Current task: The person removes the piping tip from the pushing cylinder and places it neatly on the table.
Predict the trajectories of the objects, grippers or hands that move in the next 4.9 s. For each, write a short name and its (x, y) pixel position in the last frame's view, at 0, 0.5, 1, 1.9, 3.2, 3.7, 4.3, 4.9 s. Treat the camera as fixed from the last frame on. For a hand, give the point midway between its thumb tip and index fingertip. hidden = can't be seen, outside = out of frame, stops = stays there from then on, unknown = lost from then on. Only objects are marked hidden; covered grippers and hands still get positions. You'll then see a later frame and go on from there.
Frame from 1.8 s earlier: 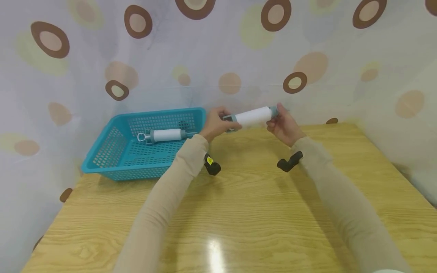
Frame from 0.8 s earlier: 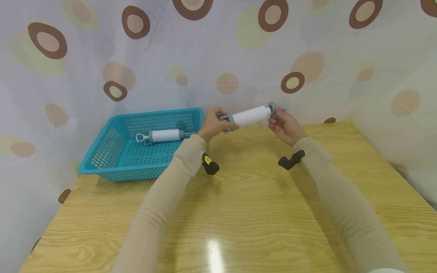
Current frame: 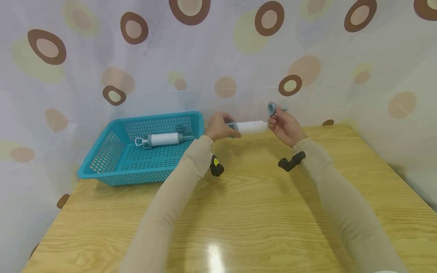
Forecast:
white icing syringe cylinder: (250, 127) (247, 136) (251, 141) (253, 146) stops
gray-blue screw cap ring: (272, 108) (272, 110) (275, 112) (269, 114) (264, 118) (263, 121) (263, 124) (261, 124)
thin gray piping tip: (283, 110) (284, 110) (286, 113) (280, 114) (273, 118) (256, 123) (254, 126) (253, 126)
left hand: (242, 130) (239, 137) (242, 142) (259, 130) (268, 120) (266, 122) (266, 126) (264, 129)
right hand: (276, 107) (276, 109) (279, 111) (273, 112) (275, 116) (272, 118) (271, 120) (269, 122)

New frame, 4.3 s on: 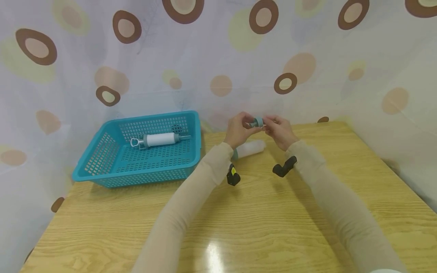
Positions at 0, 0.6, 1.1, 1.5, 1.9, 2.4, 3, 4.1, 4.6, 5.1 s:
gray-blue screw cap ring: (259, 122) (257, 122) (258, 122) (263, 122) (265, 123) (275, 123) (286, 128) hidden (289, 145) (289, 145)
thin gray piping tip: (250, 124) (249, 125) (249, 126) (253, 125) (256, 129) (263, 131) (271, 137) (271, 146) stops
left hand: (261, 125) (260, 128) (260, 128) (258, 127) (261, 129) (264, 132) (272, 138) (272, 144) (272, 138) (263, 132)
right hand: (266, 119) (265, 120) (264, 120) (267, 120) (270, 120) (277, 120) (287, 128) (290, 142) (292, 134) (285, 128)

